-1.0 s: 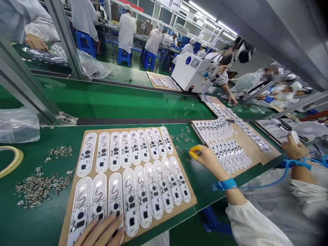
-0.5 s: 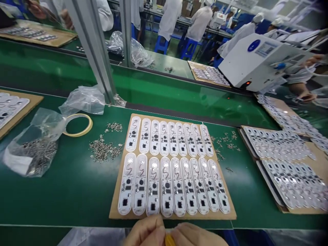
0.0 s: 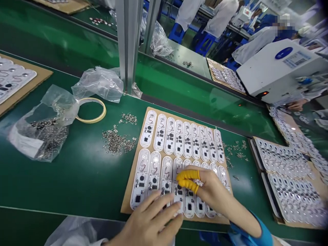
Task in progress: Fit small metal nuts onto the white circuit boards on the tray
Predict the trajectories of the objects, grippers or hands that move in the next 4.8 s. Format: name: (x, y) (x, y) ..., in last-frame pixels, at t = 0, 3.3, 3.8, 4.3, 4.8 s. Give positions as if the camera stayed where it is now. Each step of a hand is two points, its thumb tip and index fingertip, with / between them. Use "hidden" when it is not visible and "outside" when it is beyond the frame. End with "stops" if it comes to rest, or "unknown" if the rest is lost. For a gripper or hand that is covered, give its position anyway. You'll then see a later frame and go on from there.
left hand: (179, 236)/(182, 222) outside/(206, 236) (193, 219)/(200, 209) (189, 218)/(199, 211) (192, 227)/(202, 221)
right hand: (179, 184)/(177, 189) (202, 201)/(200, 204) (196, 182)/(191, 187) (193, 182)/(188, 183) (238, 163)/(241, 164)

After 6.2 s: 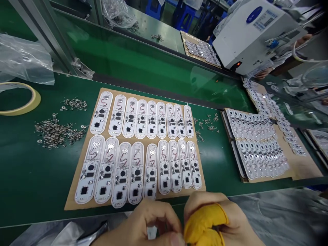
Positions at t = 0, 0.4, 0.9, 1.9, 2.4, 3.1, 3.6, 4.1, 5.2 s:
small metal nut: (172, 179) (163, 160) (162, 161) hidden hidden hidden hidden hidden hidden
small metal nut: hidden hidden hidden (203, 153) (192, 239) (177, 159) (175, 158) (173, 159) hidden
left hand: (177, 239)/(180, 239) (165, 194)/(175, 185) (165, 195)/(174, 186) (175, 212)/(186, 204) unknown
right hand: (188, 235)/(187, 235) (165, 159)/(162, 163) (167, 159)/(162, 164) (207, 155)/(205, 157) (196, 233)/(184, 226) (178, 158)/(176, 161) (175, 158)/(174, 161) (173, 158)/(171, 162) (211, 144)/(209, 141)

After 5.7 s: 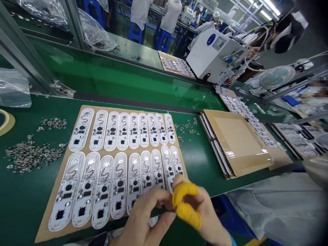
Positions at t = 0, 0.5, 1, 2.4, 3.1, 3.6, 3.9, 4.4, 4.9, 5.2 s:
small metal nut: (174, 209) (181, 195) (167, 162) hidden hidden hidden hidden hidden hidden hidden
small metal nut: hidden hidden hidden hidden (197, 127) (191, 138) (187, 147) (179, 163) stops
left hand: (171, 213)/(173, 202) (175, 220)/(184, 225) (173, 203)/(176, 186) (172, 202)/(175, 187) (176, 202)/(176, 188) unknown
right hand: (178, 208)/(177, 206) (182, 199)/(180, 196) (166, 163)/(165, 164) (190, 129)/(192, 131) (195, 128)/(197, 128) unknown

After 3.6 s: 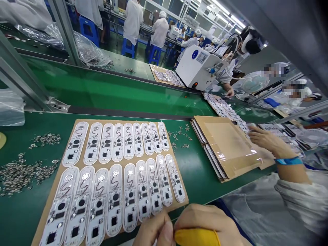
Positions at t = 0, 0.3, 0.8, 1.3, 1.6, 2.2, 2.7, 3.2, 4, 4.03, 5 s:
small metal nut: (184, 144) (180, 153) (173, 170) (172, 169) (171, 170) hidden hidden hidden hidden hidden hidden
small metal nut: hidden hidden hidden hidden hidden hidden hidden hidden (186, 129) (184, 130) (43, 136)

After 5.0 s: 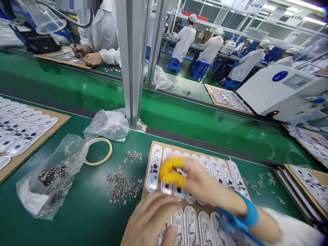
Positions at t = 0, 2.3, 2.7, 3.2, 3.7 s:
small metal nut: hidden (260, 236) outside (167, 163) (166, 162)
right hand: (160, 179)/(163, 186) (268, 237)/(270, 236) outside (165, 163)/(166, 166) (168, 164)/(165, 166)

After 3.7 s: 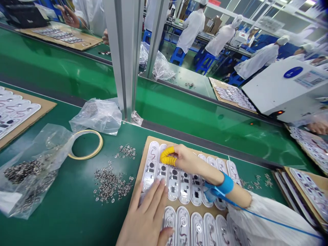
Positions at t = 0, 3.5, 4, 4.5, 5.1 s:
small metal nut: hidden (257, 175) (250, 198) outside (173, 165)
right hand: (163, 162)/(159, 164) (262, 173)/(263, 174) outside outside (178, 166)/(172, 168)

